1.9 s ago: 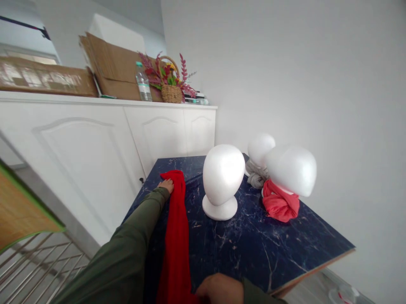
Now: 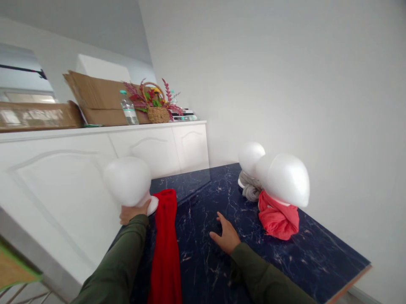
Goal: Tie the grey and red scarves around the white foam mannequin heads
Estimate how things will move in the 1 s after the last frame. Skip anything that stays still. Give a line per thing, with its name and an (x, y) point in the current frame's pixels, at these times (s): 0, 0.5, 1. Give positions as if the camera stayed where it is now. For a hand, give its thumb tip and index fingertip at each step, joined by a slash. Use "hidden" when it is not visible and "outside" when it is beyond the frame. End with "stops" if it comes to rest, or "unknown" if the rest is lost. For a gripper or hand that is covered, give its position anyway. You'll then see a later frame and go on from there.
right hand: (212, 234)/(218, 213) (222, 222)/(224, 212) (307, 206)/(301, 202)

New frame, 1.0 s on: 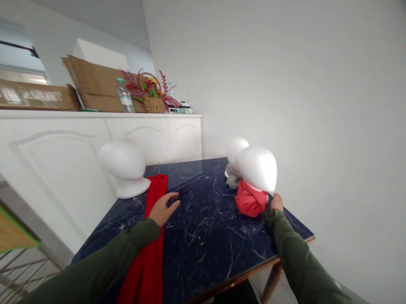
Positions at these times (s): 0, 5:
left hand: (178, 203)/(178, 196) (136, 256)/(119, 238)
right hand: (276, 193)/(273, 191) (231, 182)/(238, 176)

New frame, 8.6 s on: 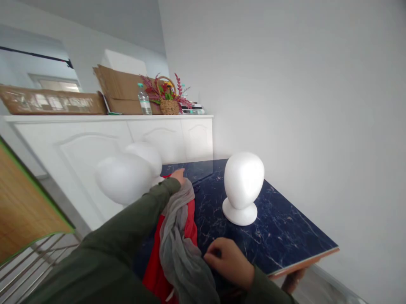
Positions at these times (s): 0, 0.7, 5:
white foam mannequin head: (243, 186) (237, 179) (97, 235)
left hand: (188, 178)/(187, 170) (238, 216)/(227, 189) unknown
right hand: (211, 251)/(210, 250) (238, 223)/(243, 200) (208, 264)/(199, 255)

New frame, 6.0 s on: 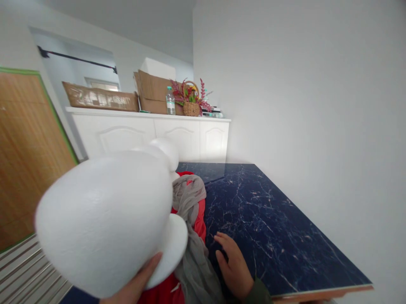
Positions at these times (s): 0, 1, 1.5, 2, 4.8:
grey scarf: (193, 241) (193, 241) (195, 238) (201, 235) (233, 227)
white foam mannequin head: (109, 224) (248, 192) stops
left hand: (164, 255)/(153, 233) (178, 202)/(183, 198) (181, 208)/(182, 201) (186, 208)/(180, 192) (237, 229)/(245, 229)
right hand: (220, 255)/(215, 239) (230, 234)/(235, 224) (185, 215)/(188, 212) (195, 184)/(189, 188) (265, 220)/(264, 215)

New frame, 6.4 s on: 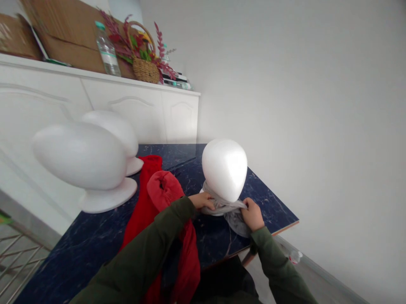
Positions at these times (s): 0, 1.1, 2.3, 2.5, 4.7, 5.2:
coral red scarf: (185, 232) (185, 232) (185, 232) (185, 232) (246, 253) (248, 257)
grey scarf: (227, 209) (222, 204) (234, 166) (233, 165) (241, 173) (241, 173)
white foam mannequin head: (87, 162) (87, 162) (87, 162) (87, 162) hidden (206, 181)
white foam mannequin head: (225, 172) (223, 171) (233, 146) (235, 147) (242, 149) (242, 149)
left hand: (214, 211)/(221, 205) (200, 198)/(204, 192) (224, 163)/(223, 163) (223, 167)/(224, 164) unknown
right hand: (244, 208)/(243, 208) (238, 202)/(232, 193) (242, 166)/(241, 164) (241, 166)/(238, 165) (270, 257)/(241, 252) (273, 246)/(259, 259)

